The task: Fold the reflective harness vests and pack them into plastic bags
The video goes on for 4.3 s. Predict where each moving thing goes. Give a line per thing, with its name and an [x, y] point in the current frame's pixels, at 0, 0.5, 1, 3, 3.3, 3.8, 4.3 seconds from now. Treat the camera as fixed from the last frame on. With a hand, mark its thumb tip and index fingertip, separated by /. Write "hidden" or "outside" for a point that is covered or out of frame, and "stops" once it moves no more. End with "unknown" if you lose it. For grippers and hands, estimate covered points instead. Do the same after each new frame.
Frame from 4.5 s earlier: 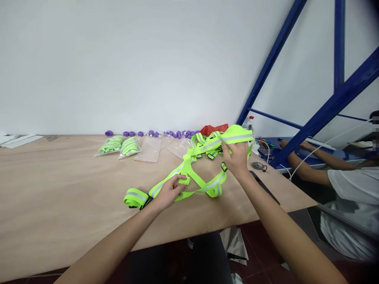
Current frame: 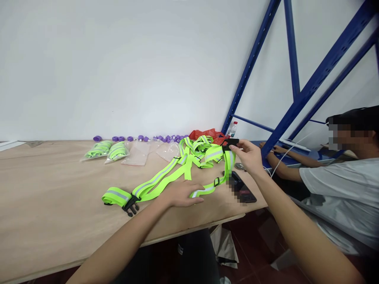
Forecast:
neon green reflective harness vest: [188, 163] [187, 163] [188, 168] [183, 167] [183, 167] [182, 168] [185, 165]
left hand: [203, 200]/[207, 189] [195, 183]/[203, 177] [214, 229]/[220, 205] [208, 218]/[202, 204] [205, 207]/[203, 197] [198, 184]/[201, 167] [200, 178]/[208, 175]
right hand: [229, 146]/[233, 143] [237, 141]/[242, 140] [225, 159]/[226, 149] [221, 166]/[223, 166] [223, 166]/[224, 166] [219, 166]/[218, 170] [221, 169]/[222, 170]

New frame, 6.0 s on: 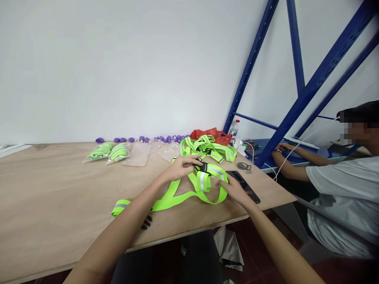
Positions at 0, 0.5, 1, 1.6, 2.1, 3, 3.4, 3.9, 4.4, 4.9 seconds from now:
neon green reflective harness vest: [193, 178] [192, 177] [187, 170] [185, 169] [178, 167] [146, 170] [147, 172] [146, 169] [149, 172] [154, 165]
left hand: [195, 169]/[204, 166] [198, 161]/[205, 159] [185, 198]/[190, 199] [172, 202]/[178, 192] [137, 222]/[146, 207] [96, 236]/[106, 216] [134, 204]/[131, 196] [137, 223]/[135, 210] [136, 214]/[133, 202] [145, 217]/[145, 206]
right hand: [219, 181]/[216, 177] [224, 182]/[226, 178] [230, 201]/[227, 190] [215, 211]/[210, 187] [187, 206]/[181, 196] [167, 196]/[163, 188] [169, 197]/[167, 186] [168, 204]/[165, 195] [174, 209]/[173, 198] [174, 212]/[173, 200]

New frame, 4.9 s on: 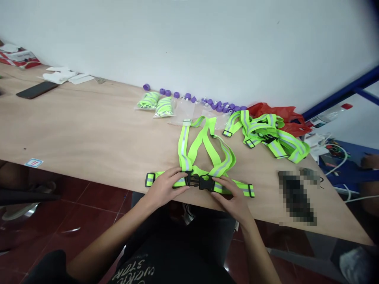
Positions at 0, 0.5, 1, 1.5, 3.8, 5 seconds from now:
left hand: [188, 186]/[188, 175] [186, 186]/[187, 176] [187, 190]/[190, 180] [186, 184]/[189, 171] [156, 171]/[158, 162] [158, 170]/[161, 163]
right hand: [213, 191]/[212, 179] [211, 192]/[211, 180] [204, 194]/[204, 181] [203, 186]/[202, 174] unknown

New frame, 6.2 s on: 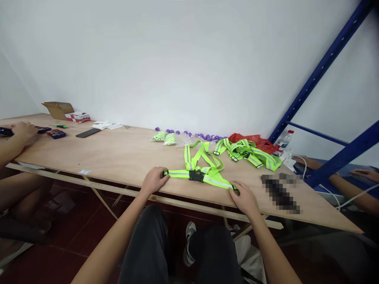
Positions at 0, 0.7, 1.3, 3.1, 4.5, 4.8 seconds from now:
neon green reflective harness vest: [201, 154] [200, 152] [200, 151] [210, 156] [202, 151] [203, 150]

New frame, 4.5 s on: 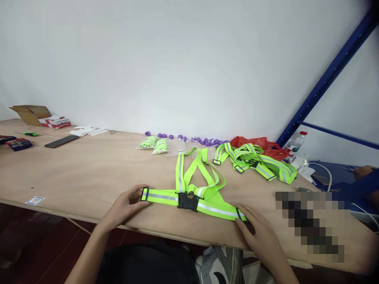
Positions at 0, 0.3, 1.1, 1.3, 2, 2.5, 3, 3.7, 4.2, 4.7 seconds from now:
neon green reflective harness vest: [198, 163] [199, 163] [205, 174] [201, 172] [202, 169] [202, 168] [201, 168] [203, 172] [203, 171] [202, 169]
left hand: [148, 201]/[150, 187] [149, 200]/[149, 188] [150, 214]/[151, 200] [150, 210]/[150, 196] [153, 216]/[155, 199] [157, 198]/[157, 194] [154, 199]/[157, 188] [155, 212]/[163, 200] [161, 205]/[165, 194] [175, 159]/[175, 161]
right hand: [238, 218]/[233, 205] [238, 218]/[232, 208] [262, 234]/[252, 221] [254, 229]/[246, 217] [252, 229]/[245, 218] [252, 229]/[243, 216] [248, 225]/[244, 207] [261, 232]/[258, 214] [259, 235]/[249, 218] [259, 236]/[249, 218]

